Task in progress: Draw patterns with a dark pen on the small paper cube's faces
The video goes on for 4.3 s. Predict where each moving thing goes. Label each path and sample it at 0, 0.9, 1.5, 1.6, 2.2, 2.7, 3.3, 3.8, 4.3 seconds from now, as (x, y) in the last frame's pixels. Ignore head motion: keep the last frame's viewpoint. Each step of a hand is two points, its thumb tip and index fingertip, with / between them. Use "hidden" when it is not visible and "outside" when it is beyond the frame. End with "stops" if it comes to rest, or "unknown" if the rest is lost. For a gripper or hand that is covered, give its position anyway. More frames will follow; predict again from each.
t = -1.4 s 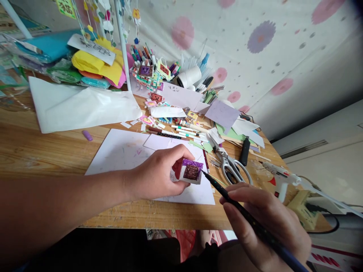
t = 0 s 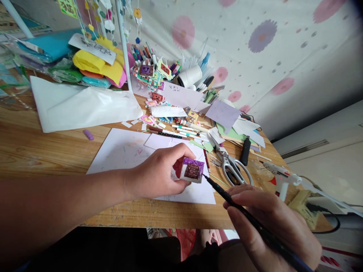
dark brush pen: (258, 225) (256, 227) (255, 227) (254, 225) (256, 230) (257, 228) (255, 230) (254, 231) (248, 234)
right hand: (232, 206)/(234, 202) (232, 210)/(236, 206) (229, 210)/(233, 205) (231, 210)/(234, 204) (229, 213)/(232, 208) (230, 209)/(233, 203) (232, 217)/(234, 211) (230, 218)/(233, 212) (230, 222)/(231, 218)

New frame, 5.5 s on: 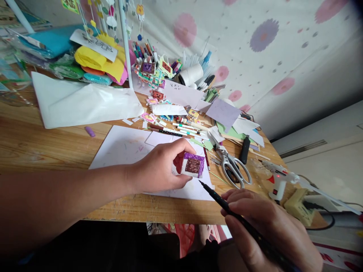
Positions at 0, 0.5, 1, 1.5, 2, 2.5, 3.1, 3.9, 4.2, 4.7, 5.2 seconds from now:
right hand: (230, 218)/(232, 212) (231, 215)/(234, 207) (230, 216)/(233, 210) (231, 215)/(234, 209) (233, 215)/(235, 209) (233, 214)/(237, 207) (230, 208)/(233, 201) (233, 216)/(236, 208) (234, 215)/(237, 207) (233, 220)/(236, 213) (234, 221)/(237, 211)

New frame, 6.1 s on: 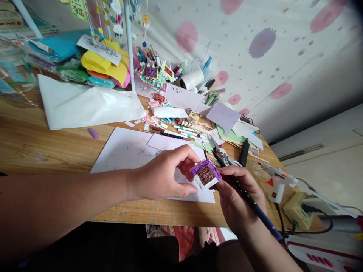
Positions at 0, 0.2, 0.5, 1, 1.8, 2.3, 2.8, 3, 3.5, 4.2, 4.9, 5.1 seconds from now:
small purple and white paper cube: (206, 175) (205, 179) (201, 181) (197, 173) stops
dark brush pen: (248, 198) (245, 195) (242, 196) (292, 221) (278, 229) (277, 226) (277, 227) (276, 227) (275, 227) (277, 227) (279, 229) (277, 230)
left hand: (197, 191)/(198, 168) (197, 189)/(196, 169) (194, 192)/(205, 170) (194, 183)/(200, 166) stops
right hand: (218, 182)/(221, 173) (218, 183)/(220, 177) (216, 182)/(217, 174) (262, 209)/(250, 190) (239, 208)/(239, 200) (240, 207)/(241, 199) (239, 206)/(240, 198) (241, 207)/(241, 200) (241, 209)/(242, 200) stops

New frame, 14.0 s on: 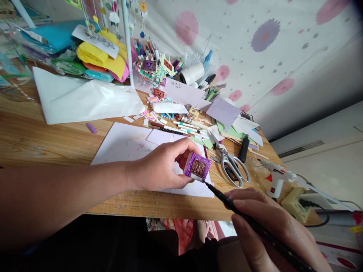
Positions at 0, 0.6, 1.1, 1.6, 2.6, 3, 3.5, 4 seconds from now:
dark brush pen: (259, 228) (253, 229) (252, 229) (251, 229) (253, 229) (249, 230) stops
right hand: (237, 221)/(235, 208) (235, 219)/(233, 211) (232, 220)/(231, 210) (231, 220)/(231, 210) (233, 221)/(233, 209) (230, 220)/(229, 213) (229, 218)/(229, 209) (228, 217)/(227, 209)

